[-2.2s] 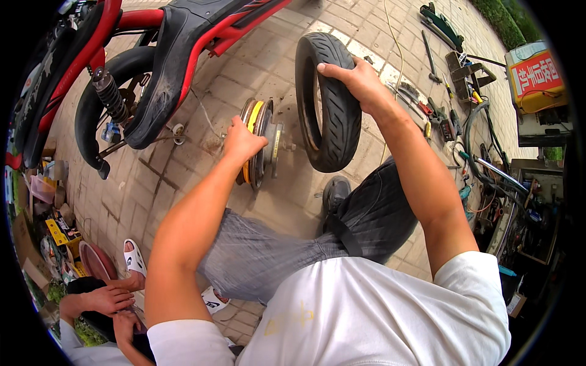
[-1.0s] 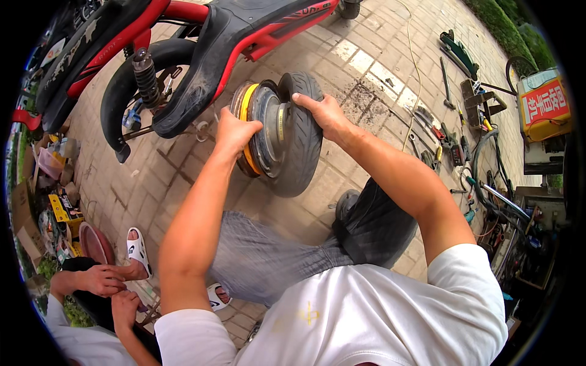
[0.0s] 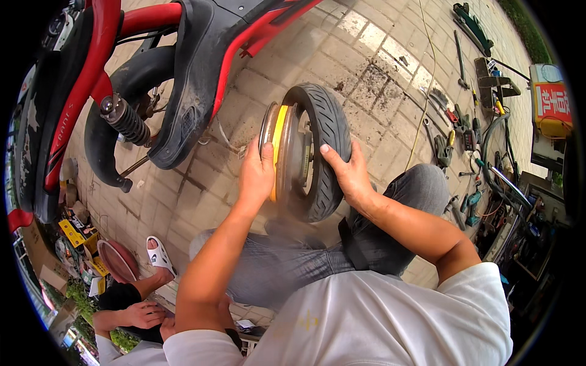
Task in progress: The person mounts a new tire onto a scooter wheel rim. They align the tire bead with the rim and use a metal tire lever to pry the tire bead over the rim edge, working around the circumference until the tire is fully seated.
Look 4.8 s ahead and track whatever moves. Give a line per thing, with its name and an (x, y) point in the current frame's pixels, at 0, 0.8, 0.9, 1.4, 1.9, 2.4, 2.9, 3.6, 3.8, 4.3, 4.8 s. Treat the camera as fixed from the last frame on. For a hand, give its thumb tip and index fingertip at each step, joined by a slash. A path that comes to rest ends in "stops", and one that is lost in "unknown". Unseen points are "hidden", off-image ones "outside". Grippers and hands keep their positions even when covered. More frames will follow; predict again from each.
black rubber tire: (319, 151) (314, 149) (316, 151) (312, 165) (307, 137) (307, 139) (298, 130) (311, 121) (310, 115) (297, 103) (318, 104)
hub motor wheel rim with yellow tape: (286, 154) (289, 149) (289, 152) (291, 165) (283, 137) (279, 136) (271, 133) (285, 101) (285, 95) (267, 91) (290, 91)
long metal tire lever: hidden hidden hidden hidden hidden hidden (425, 109) (425, 109) (425, 109) (409, 100) (416, 97)
left hand: (271, 144)/(264, 134) (281, 144)/(273, 132) (283, 146)/(276, 132) (282, 146)/(279, 134) (282, 129)/(265, 114) (295, 135)/(278, 120) (273, 99)/(261, 91) (316, 159)/(297, 105) (307, 157)/(289, 101) (307, 163)/(277, 101) (334, 149)/(306, 97)
right hand: (325, 146)/(335, 138) (326, 128)/(340, 130) (321, 113)/(343, 113) (303, 145)/(327, 119) (300, 124)/(333, 100) (308, 131)/(335, 107) (289, 126)/(331, 89) (346, 81)/(349, 87) (408, 106)/(411, 108) (414, 111)/(414, 110) unknown

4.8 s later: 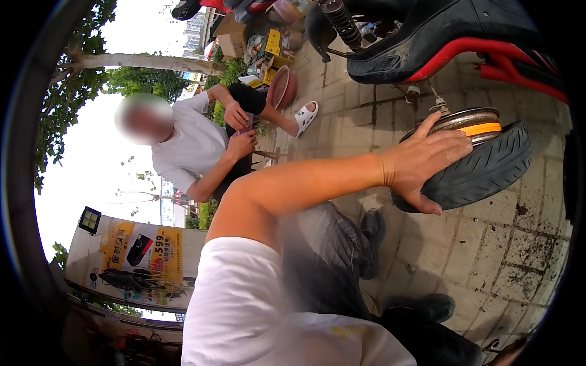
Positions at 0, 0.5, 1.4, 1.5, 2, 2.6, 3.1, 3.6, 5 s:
black rubber tire: (472, 169) (452, 171) (450, 171) (450, 171) (464, 163) (455, 125) (467, 160) (479, 165) (492, 193)
hub motor wheel rim with yellow tape: (465, 128) (460, 118) (451, 124) (452, 124) (426, 129) (418, 117) (434, 129) (444, 134) (452, 157)
long metal tire lever: (522, 316) (523, 325) (421, 218) (421, 218) (420, 229) (456, 197) (464, 232) (480, 248) (472, 264)
left hand: (435, 215)/(470, 148) (459, 169)/(482, 129) (444, 157)/(458, 109) (444, 157)/(458, 109) (446, 209)/(458, 131) (450, 140)/(443, 86) (456, 187)/(466, 130) (468, 196)/(483, 138) (471, 232)/(498, 173)

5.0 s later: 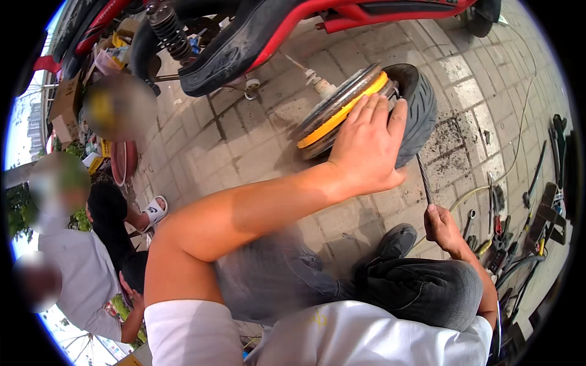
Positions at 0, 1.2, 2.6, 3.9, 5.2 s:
black rubber tire: (403, 119) (408, 138) (402, 123) (363, 87) (393, 82)
hub motor wheel rim with yellow tape: (343, 112) (370, 107) (379, 84) (363, 97) (357, 69)
long metal tire lever: (425, 183) hidden hidden (370, 128) (421, 162)
left hand: (401, 163)/(401, 99) (393, 133)/(419, 104) (382, 112)/(399, 56) (346, 96)/(332, 35) (382, 125)/(364, 65)
right hand: (431, 203)/(430, 224) (374, 139)/(361, 141) (357, 157)/(361, 140) (391, 159)/(393, 186) (445, 204)/(440, 224)

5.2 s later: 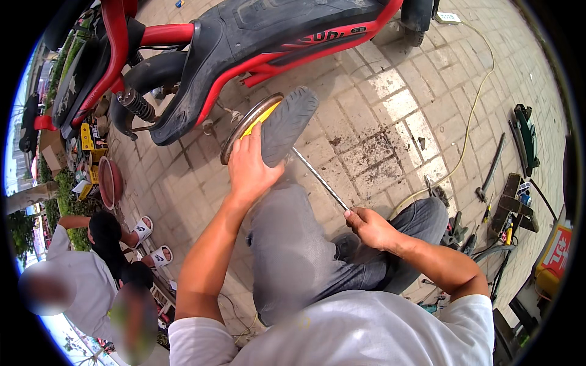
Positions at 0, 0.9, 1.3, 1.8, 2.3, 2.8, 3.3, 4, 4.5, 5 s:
black rubber tire: (284, 128) (278, 119) (301, 129) (305, 126) (301, 124) (297, 121) (297, 122) (286, 117) (273, 126) (274, 130)
hub motor wheel rim with yellow tape: (254, 126) (254, 104) (276, 116) (283, 106) (281, 102) (278, 99) (280, 100) (251, 115) (241, 123) (246, 128)
long metal tire lever: (323, 181) (293, 154) hidden hidden hidden hidden hidden (307, 174) (318, 168) (322, 164)
left hand: (279, 161)/(257, 123) (274, 126)/(260, 100) (282, 137)/(291, 108) (288, 132)/(284, 90) unknown
right hand: (345, 213)/(350, 228) (295, 153)/(296, 169) (303, 162)/(300, 158) (305, 155)/(301, 154) (304, 164)/(296, 176) (293, 159)/(287, 159) (291, 159)/(289, 156) (307, 173)/(309, 189) (332, 185)/(335, 202) (344, 204)/(340, 208)

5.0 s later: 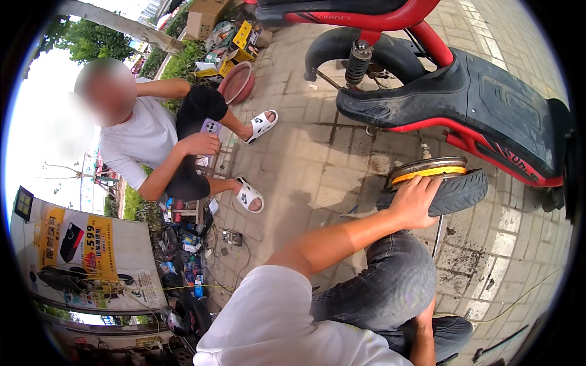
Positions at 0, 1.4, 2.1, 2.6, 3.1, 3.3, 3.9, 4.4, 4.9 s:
black rubber tire: (444, 195) (456, 184) (463, 206) (467, 207) (470, 206) (472, 207) (466, 196) (470, 190) (474, 188)
hub motor wheel rim with yellow tape: (427, 172) (447, 164) (468, 179) (469, 179) (472, 179) (473, 181) (471, 170) (455, 162) (454, 162)
long metal tire lever: (437, 242) (447, 246) hidden hidden hidden (417, 255) (430, 243) (421, 247) (411, 251)
left hand: (434, 217)/(439, 175) (437, 205)/(438, 166) (459, 191)/(475, 181) (466, 194)/(484, 176) (467, 196)/(485, 172) (467, 193)/(486, 172) (469, 190)/(476, 165) (456, 207)/(470, 167) (463, 204)/(474, 165)
right hand: (424, 283)/(416, 282) (441, 279)/(438, 292) (439, 225)/(424, 226) (440, 227)/(429, 225) (435, 224)/(428, 229) (441, 228)/(432, 230) (443, 232)/(429, 240) (436, 225)/(422, 231) (437, 229)/(418, 246)

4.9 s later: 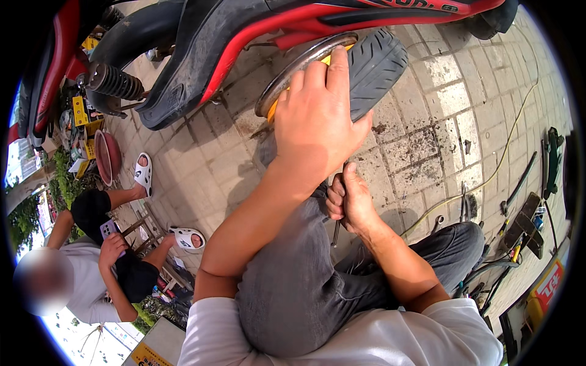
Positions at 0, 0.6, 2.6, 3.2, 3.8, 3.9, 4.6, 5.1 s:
black rubber tire: (362, 82) (344, 84) (293, 88) (292, 92) (314, 86) (319, 89) (302, 89) (312, 89)
hub motor wheel rim with yellow tape: (302, 71) (296, 68) (260, 87) (255, 91) (330, 104) (335, 106) (317, 103) (316, 106)
long metal tire lever: (339, 206) (374, 108) (317, 93) (311, 106) (355, 123) (364, 126) (362, 114) (362, 114)
second metal tire lever: (461, 201) (461, 201) (461, 201) (461, 201) (461, 201) (461, 201) (461, 200) (462, 151)
left hand: (361, 112)/(338, 51) (338, 124)/(310, 66) (279, 127)/(239, 106) (281, 132)/(239, 109) (286, 112)/(241, 78) (290, 118)/(252, 78) (270, 128)/(227, 97) (288, 136)/(245, 104)
right hand: (353, 158)/(345, 191) (375, 103)/(379, 114) (338, 98)/(348, 97) (335, 112)/(344, 111) (369, 153)/(374, 150) (382, 154)/(385, 148) (457, 210)/(463, 209) (464, 170)/(463, 164)

